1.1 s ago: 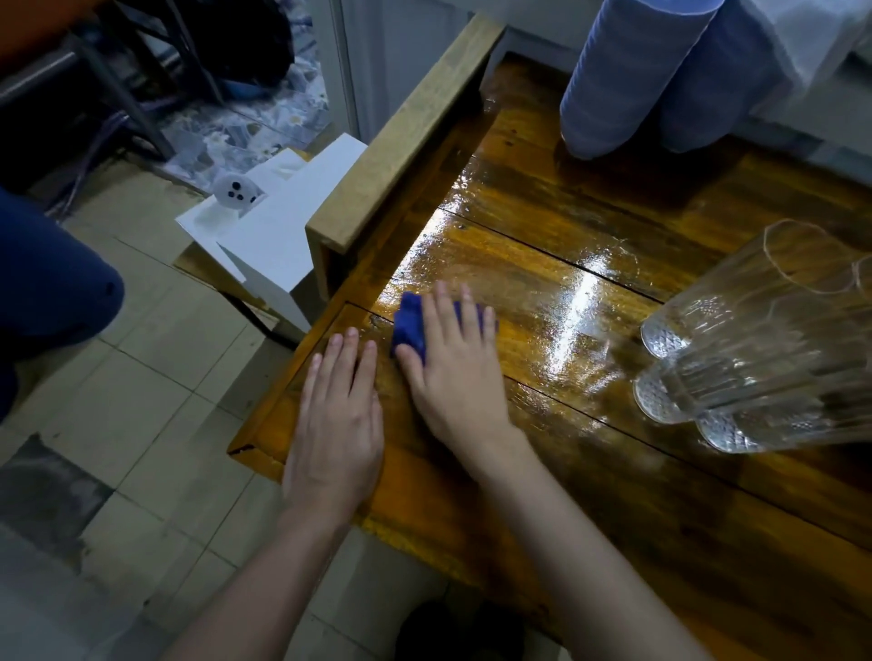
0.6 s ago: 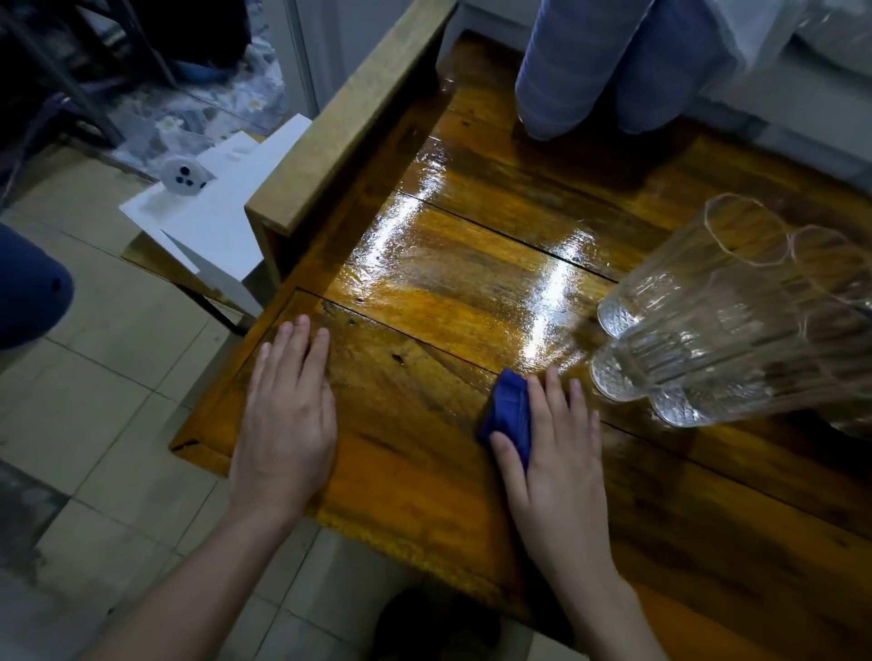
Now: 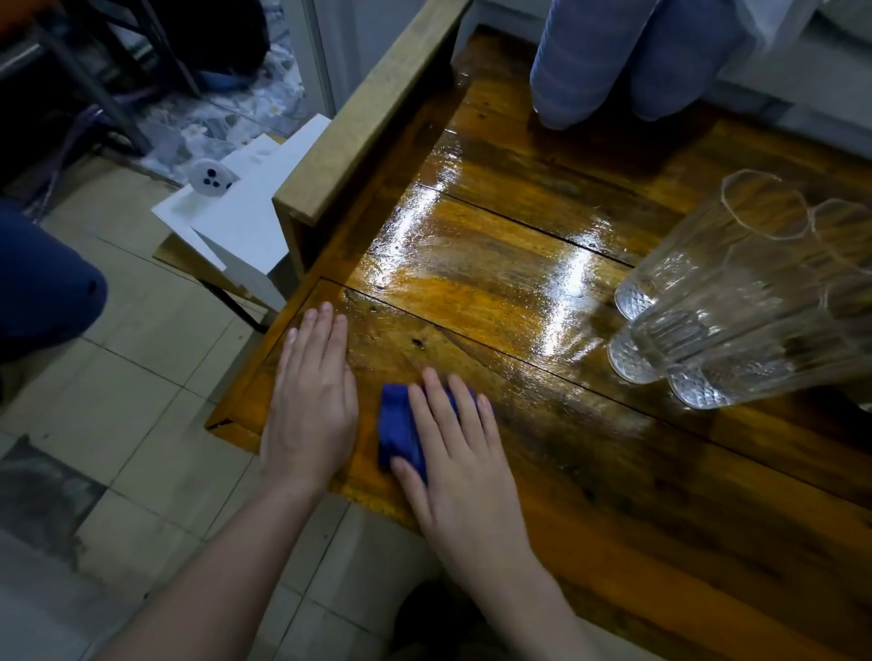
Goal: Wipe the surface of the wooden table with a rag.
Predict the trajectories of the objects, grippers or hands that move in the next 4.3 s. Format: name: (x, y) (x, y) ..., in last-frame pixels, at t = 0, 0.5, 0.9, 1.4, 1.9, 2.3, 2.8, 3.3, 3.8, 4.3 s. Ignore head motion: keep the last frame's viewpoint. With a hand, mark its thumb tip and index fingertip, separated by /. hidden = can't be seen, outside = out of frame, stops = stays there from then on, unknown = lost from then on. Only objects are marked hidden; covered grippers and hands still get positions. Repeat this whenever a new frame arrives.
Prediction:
blue rag: (409, 427) (562, 410) (474, 468) (754, 510) (558, 504) (667, 493) (585, 453) (687, 467) (663, 521) (434, 430)
left hand: (341, 361)/(338, 314) (345, 360)/(338, 314) (433, 398)/(428, 343) (513, 432)/(508, 376) (509, 432)/(505, 375) (508, 429)/(503, 375) (508, 430)/(504, 375) (508, 429)/(503, 375) (432, 398)/(425, 348) (376, 365)/(368, 314)
right hand: (404, 460)/(427, 394) (546, 427)/(581, 377) (460, 498)/(491, 428) (731, 516)/(783, 484) (540, 533)/(579, 469) (662, 523)/(702, 474) (575, 484)/(595, 427) (659, 474)/(687, 432) (644, 548)/(667, 481) (402, 459)/(419, 395)

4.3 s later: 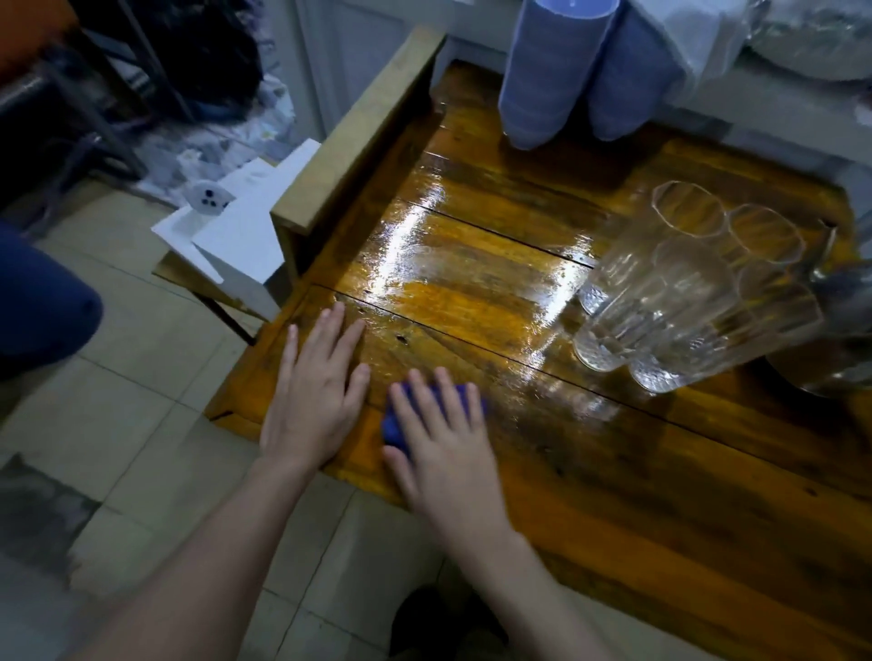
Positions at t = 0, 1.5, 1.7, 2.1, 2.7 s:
blue rag: (417, 414) (453, 339) (411, 331) (535, 448) (546, 422)
left hand: (364, 358)/(356, 313) (356, 348)/(331, 304) (372, 356)/(344, 307) (491, 392)/(474, 338) (500, 397)/(484, 344)
right hand: (388, 440)/(404, 385) (422, 354)/(436, 310) (388, 360)/(397, 315) (526, 478)/(540, 422) (518, 450)/(529, 399)

